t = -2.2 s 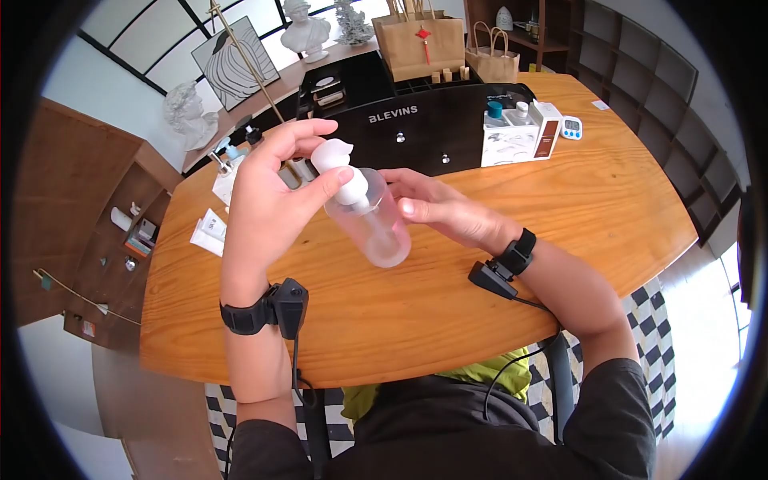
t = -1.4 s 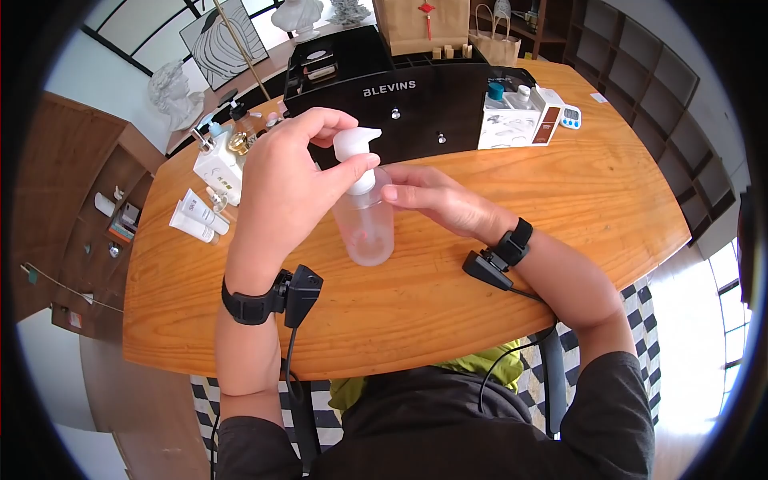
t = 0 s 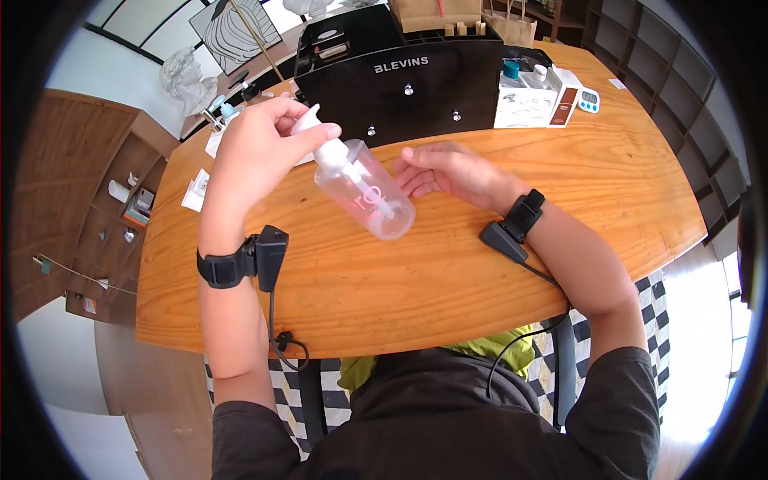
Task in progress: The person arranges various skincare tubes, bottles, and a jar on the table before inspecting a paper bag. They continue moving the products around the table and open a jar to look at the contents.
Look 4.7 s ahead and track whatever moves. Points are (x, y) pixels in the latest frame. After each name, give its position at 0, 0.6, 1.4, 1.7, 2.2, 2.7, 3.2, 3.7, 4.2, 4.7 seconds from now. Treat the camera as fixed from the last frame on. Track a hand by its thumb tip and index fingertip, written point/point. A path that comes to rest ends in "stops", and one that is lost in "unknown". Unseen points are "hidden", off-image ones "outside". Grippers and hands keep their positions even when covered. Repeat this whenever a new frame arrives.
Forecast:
clear pink pump bottle: (360, 186) (332, 160) (179, 146) (201, 158) (208, 161) (203, 156) stops
left hand: (328, 132)/(314, 125) (272, 112)/(269, 99) (158, 111)/(148, 116) (186, 125)/(173, 130) (196, 125)/(183, 128) (192, 124)/(183, 132) (162, 115)/(161, 115) (273, 142)/(280, 148) (308, 176)/(313, 183) (314, 190)/(317, 190)
right hand: (406, 149)/(396, 173) (408, 149)/(401, 170) (409, 150)/(404, 168) (409, 150)/(406, 169) (408, 155)/(404, 168) (408, 157)/(404, 169) (409, 159)/(403, 170) (407, 163)/(403, 170) (401, 165)/(401, 172) (354, 158)/(351, 166)

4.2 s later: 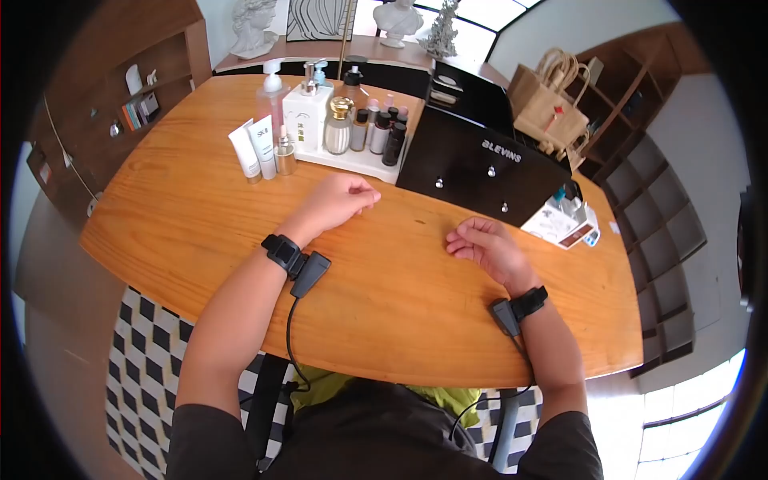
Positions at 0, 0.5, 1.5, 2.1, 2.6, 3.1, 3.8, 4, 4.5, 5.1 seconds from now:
ribbed perfume bottle with gold cap: (337, 130) (337, 130) (337, 130) (338, 132) (318, 133) (223, 181) (229, 176) (283, 152) (420, 158) (431, 170)
left hand: (378, 191)/(374, 198) (374, 206)/(371, 206) (362, 190)/(362, 197) (360, 193)/(357, 201) (364, 195)/(359, 202) (359, 199)/(355, 188) (365, 195)/(362, 198) (366, 189)/(361, 201) (382, 154)/(423, 199) (383, 160)/(418, 196)
right hand: (462, 227)/(455, 232) (428, 201)/(419, 205) (361, 174)/(366, 181) (343, 113)/(347, 107) (309, 115)/(318, 96) (224, 163)/(216, 148) (232, 154)/(233, 130) (295, 125)/(294, 103) (448, 145)/(443, 116) (475, 166)/(466, 132)

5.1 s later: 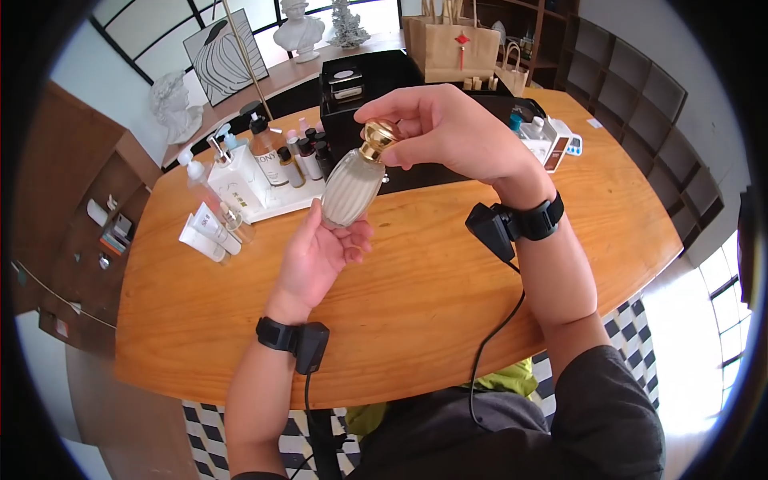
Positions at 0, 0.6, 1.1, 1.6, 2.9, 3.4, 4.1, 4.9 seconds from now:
ribbed perfume bottle with gold cap: (355, 184) (385, 203) (393, 213) (369, 206) (353, 191) (361, 200) (170, 300) (193, 279)
left hand: (306, 198)/(361, 213) (363, 224)/(398, 240) (366, 236)/(405, 248) (334, 212)/(388, 224) (356, 226)/(332, 195) (367, 235)/(352, 205) (326, 219)/(325, 221) (317, 212)/(322, 221)
right hand: (386, 161)/(363, 127) (357, 186)/(359, 149) (357, 171)/(371, 155) (348, 175)/(347, 146) (376, 168)/(360, 138) (357, 176)/(351, 146) (150, 286)/(146, 257) (178, 269)/(177, 252)

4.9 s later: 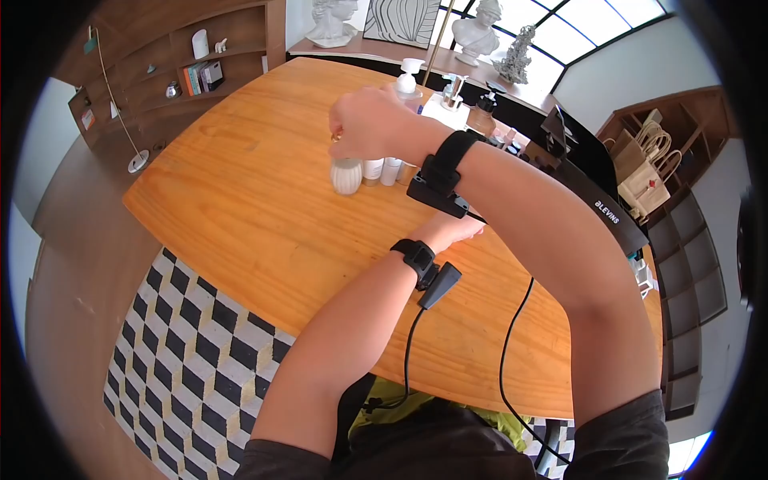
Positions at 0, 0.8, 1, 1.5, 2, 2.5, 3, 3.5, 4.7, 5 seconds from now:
small black bottle: (515, 181) (515, 181) (515, 181) (515, 181) (515, 181) (515, 181) (515, 181) (513, 185) (489, 176) (550, 251)
left hand: (496, 209)/(481, 216) (491, 218)/(480, 211) (486, 215)/(481, 225) (500, 213)/(497, 217) (501, 214)/(495, 222) (502, 214)/(494, 221) (500, 214)/(494, 221) (501, 215)/(494, 221) (505, 227)/(496, 227) (502, 226)/(492, 228)
right hand: (342, 150)/(347, 133) (340, 152)/(349, 135) (328, 145)/(351, 133) (374, 95)/(383, 102) (539, 114)/(543, 118) (525, 138)/(534, 143) (527, 168)/(513, 147) (528, 179)/(514, 157) (513, 171)/(512, 159) (567, 246)/(567, 236)

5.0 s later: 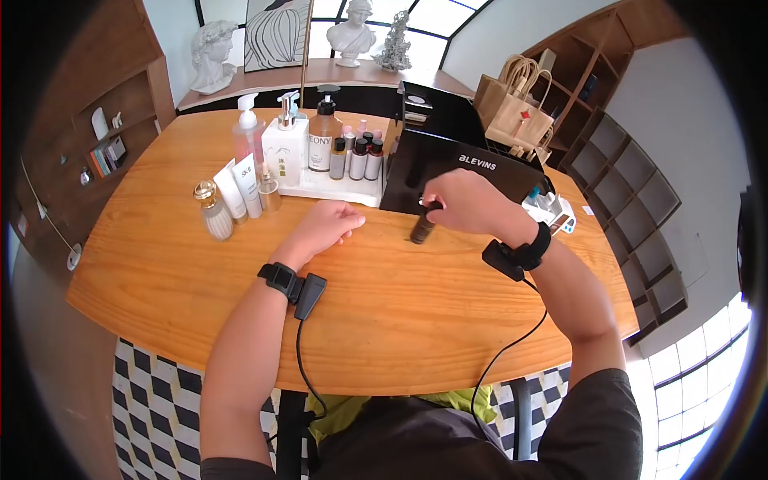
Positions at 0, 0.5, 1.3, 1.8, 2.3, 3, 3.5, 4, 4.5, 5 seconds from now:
small black bottle: (424, 224) (445, 225) stops
bunch of small amber bottles with black caps: (358, 160) (358, 160) (358, 160) (358, 160) (358, 160) (355, 175) (353, 179) (356, 166) (363, 205) (408, 240)
left hand: (363, 218)/(359, 223) (359, 215)/(357, 221) (381, 152)/(377, 135) (372, 153)/(370, 143) (370, 152)/(366, 139) (377, 149)/(368, 141) (384, 150)/(371, 148) (380, 134)/(365, 136) (392, 178)/(383, 178) (444, 216)/(436, 213)
right hand: (433, 214)/(431, 204) (465, 220)/(467, 198) (497, 241)/(488, 244) stops

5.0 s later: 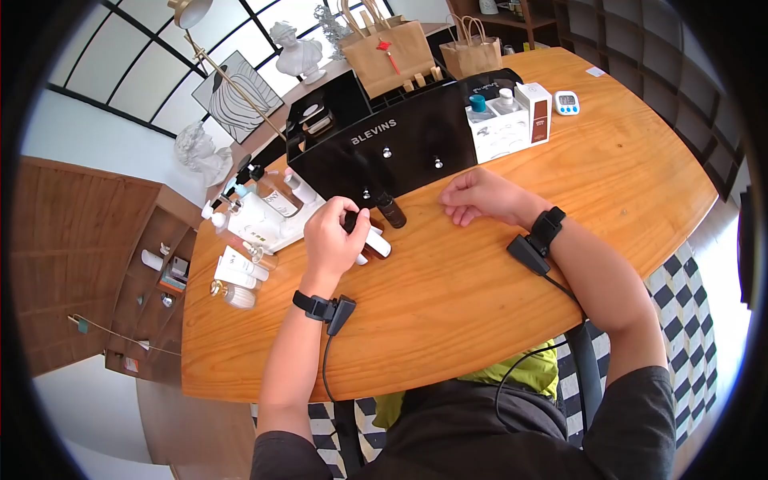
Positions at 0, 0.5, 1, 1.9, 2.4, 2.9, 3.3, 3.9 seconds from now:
left hand: (365, 210)/(355, 213) (368, 208)/(357, 203) (376, 220)/(354, 207) (376, 243)/(351, 196) (373, 261)/(349, 196) (321, 247)/(306, 210) (326, 273)/(324, 254) (345, 261)/(338, 244)
right hand: (445, 197)/(443, 205) (443, 198)/(442, 205) (442, 199)/(442, 205) (443, 197)/(440, 203) (442, 197)/(441, 202) (441, 202)/(439, 206) (381, 298)/(374, 282) (388, 261)/(388, 251)

